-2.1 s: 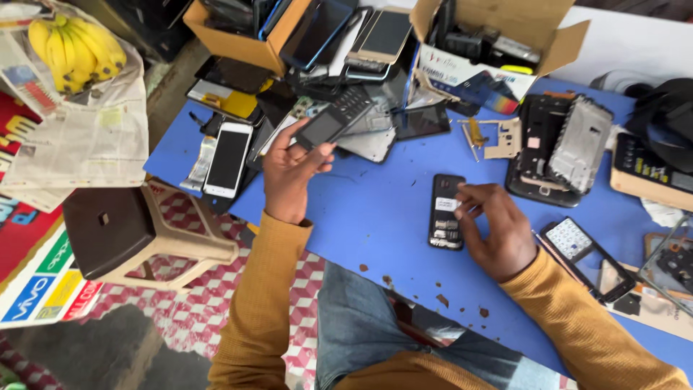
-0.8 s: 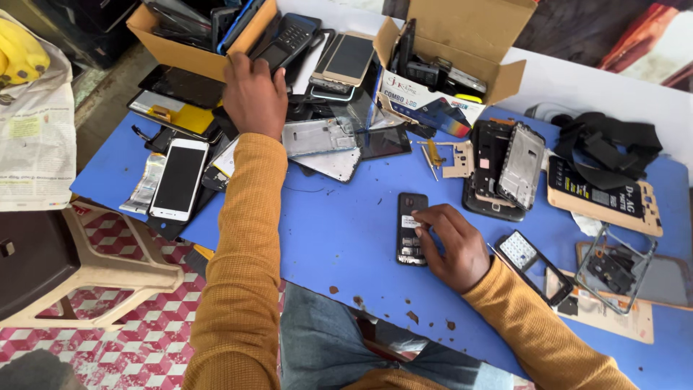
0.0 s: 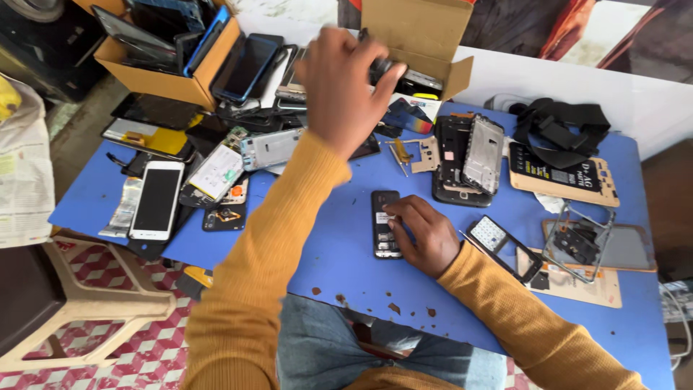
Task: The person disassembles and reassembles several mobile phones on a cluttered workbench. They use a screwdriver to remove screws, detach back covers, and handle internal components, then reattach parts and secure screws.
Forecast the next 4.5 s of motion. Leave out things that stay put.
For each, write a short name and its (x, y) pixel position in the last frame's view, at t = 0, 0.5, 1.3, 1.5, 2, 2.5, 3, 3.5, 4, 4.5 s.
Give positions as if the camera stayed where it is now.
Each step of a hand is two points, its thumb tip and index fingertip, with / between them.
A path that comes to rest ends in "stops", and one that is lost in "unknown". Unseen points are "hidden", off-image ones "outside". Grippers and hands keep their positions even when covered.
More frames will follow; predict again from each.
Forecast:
black keypad phone: (377, 65) (381, 39) (172, 209) (187, 196) (202, 201) stops
black phone with open back and white label: (387, 224) (387, 224) (387, 224) (387, 224) (387, 224) (387, 224) (387, 224) (387, 224) (383, 248) (380, 246)
amber flex cable: (402, 151) (402, 151) (402, 151) (402, 151) (402, 151) (402, 151) (402, 151) (402, 151) (416, 149) hidden
left hand: (394, 74)/(376, 61) (397, 44)/(376, 34) (179, 226)/(154, 224) (196, 223)/(171, 217) (299, 261)/(283, 238) (356, 279)/(345, 252) (373, 281)/(360, 251) (401, 284)/(384, 249) (397, 287)/(378, 253) (390, 285)/(374, 253)
right hand: (393, 223)/(390, 210) (394, 225)/(391, 213) (372, 232)/(367, 222) (372, 235)/(368, 226) (402, 216)/(400, 210) (412, 235)/(405, 231) (453, 226)/(452, 223) (452, 227)/(449, 225) (390, 176)/(395, 167) (438, 171)/(441, 161)

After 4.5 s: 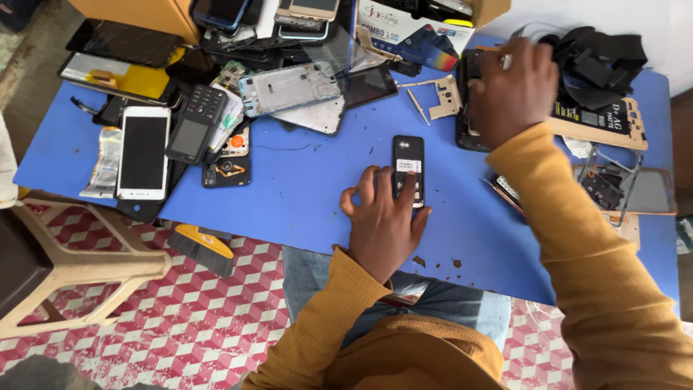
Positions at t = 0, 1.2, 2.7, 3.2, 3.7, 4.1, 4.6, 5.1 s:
black phone with open back and white label: (408, 171) (418, 175) (418, 174) (421, 175) (415, 173) (420, 176) (419, 180) (415, 180)
thin silver metal tool: (418, 106) (480, 156) (438, 185) (457, 162) (486, 147) stops
copper precision screwdriver: (502, 195) hidden hidden hidden (497, 179) (500, 169) (506, 153) (510, 146)
left hand: (427, 210)/(410, 178) (419, 208)/(399, 165) (421, 204)/(403, 162) (422, 198)/(400, 158) (422, 200)/(401, 161) (421, 201)/(411, 163) (409, 201)/(411, 161) (410, 200)/(408, 159)
right hand: (480, 84)/(486, 71) (480, 161)/(471, 157) (433, 189)/(429, 183) (460, 159)/(480, 174) (498, 183)/(500, 174) (489, 178)/(493, 173) (510, 167)/(492, 153) (488, 174)/(493, 139)

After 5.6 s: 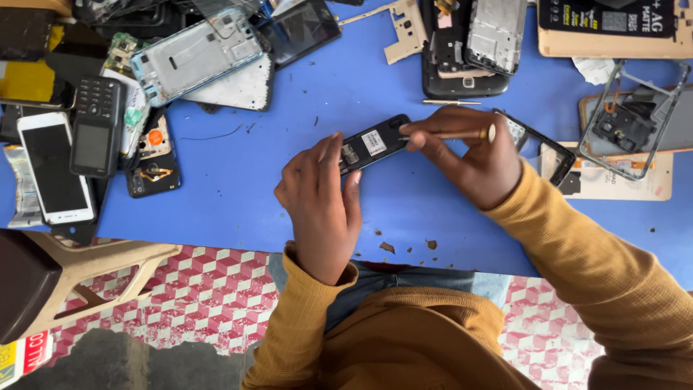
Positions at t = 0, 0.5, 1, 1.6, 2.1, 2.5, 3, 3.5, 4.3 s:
black phone with open back and white label: (368, 145) (373, 145) (373, 148) (370, 130) (370, 81) (370, 93) (369, 116) (368, 120) (373, 131)
copper precision screwdriver: (453, 134) (432, 178) (414, 185) (408, 176) (411, 177) (412, 178) (415, 178) (415, 171) (417, 155)
left hand: (356, 171)/(336, 136) (354, 171)/(351, 145) (352, 173)/(344, 142) (377, 171)/(368, 145) unknown
right hand: (415, 142)/(411, 128) (397, 177)/(394, 165) (386, 181)/(385, 172) (398, 175)/(402, 166) (391, 158)/(385, 137) (394, 171)/(389, 149) (393, 167)/(390, 153) (388, 155)/(380, 149) (385, 156)/(386, 144)

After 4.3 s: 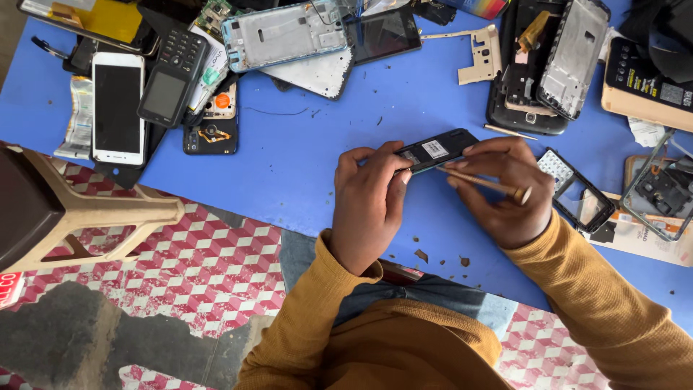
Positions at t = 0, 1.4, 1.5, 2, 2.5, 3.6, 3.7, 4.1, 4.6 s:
copper precision screwdriver: (485, 182) (486, 189) (508, 201) (489, 189) (496, 173) (471, 188) (471, 187) (472, 186) (485, 178)
small silver screwdriver bit: hidden hidden (469, 180) (449, 192) (436, 185) (425, 190) (425, 191) (431, 194) (431, 188)
left hand: (406, 175)/(405, 166) (414, 180)/(416, 168) (414, 180)/(416, 168) (440, 197)/(438, 181) (426, 190)/(422, 187) (423, 194)/(419, 188) (423, 195)/(419, 190) (428, 199)/(420, 196) (422, 194)/(416, 192)
right hand: (450, 177)/(458, 166) (451, 180)/(464, 177) (466, 186)/(484, 187) (454, 201)/(461, 182) (484, 179)/(475, 170) (456, 199)/(454, 188) (456, 199)/(455, 188) (457, 200)/(454, 187) (476, 189)/(476, 182)

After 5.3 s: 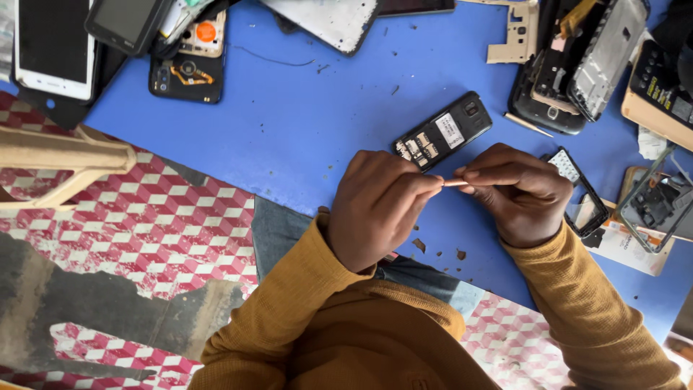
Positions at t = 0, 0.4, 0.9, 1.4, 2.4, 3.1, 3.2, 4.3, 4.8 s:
copper precision screwdriver: (468, 182) (466, 184) (463, 184) (465, 183) (440, 172) (441, 162) (439, 163) (439, 169) (460, 184)
left hand: (437, 188)/(434, 184) (444, 189)/(439, 185) (437, 185)/(435, 184) (440, 185)/(440, 176) (406, 157)/(408, 150) (391, 148)/(394, 143) (390, 147)/(393, 142) (410, 161)/(414, 155) (464, 190)/(467, 177)
right hand: (466, 183)/(469, 177) (463, 191)/(470, 179) (460, 192)/(467, 184) (460, 184)/(454, 175) (452, 200)/(457, 171) (458, 187)/(471, 164) (457, 187)/(470, 164) (453, 186)/(458, 171) (441, 202)/(456, 187)

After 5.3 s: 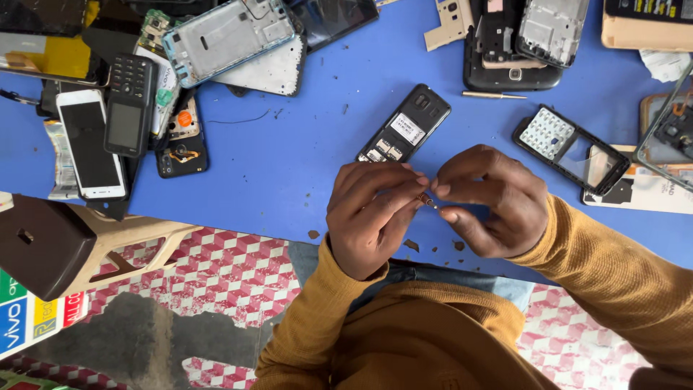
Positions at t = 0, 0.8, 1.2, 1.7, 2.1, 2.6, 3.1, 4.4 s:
copper precision screwdriver: (420, 197) (422, 198) (424, 202) (421, 190) (416, 195) (408, 188) (410, 194) (409, 201)
small silver screwdriver bit: (435, 206) (438, 203) (439, 196) (439, 188) (440, 188) (495, 151) (430, 191) (433, 205)
left hand: (422, 196)/(420, 187) (421, 193)/(421, 186) (425, 197)/(423, 187) (417, 192)/(414, 180) (415, 197)/(414, 186) (409, 191)/(403, 187) (416, 193)/(406, 186) (414, 192)/(400, 191)
right hand: (438, 211)/(447, 188) (439, 199)/(450, 195) (436, 195)/(442, 198) (437, 192)/(441, 182) (438, 197)/(433, 177) (500, 153)/(496, 153) (443, 194)/(438, 183) (450, 208)/(455, 202)

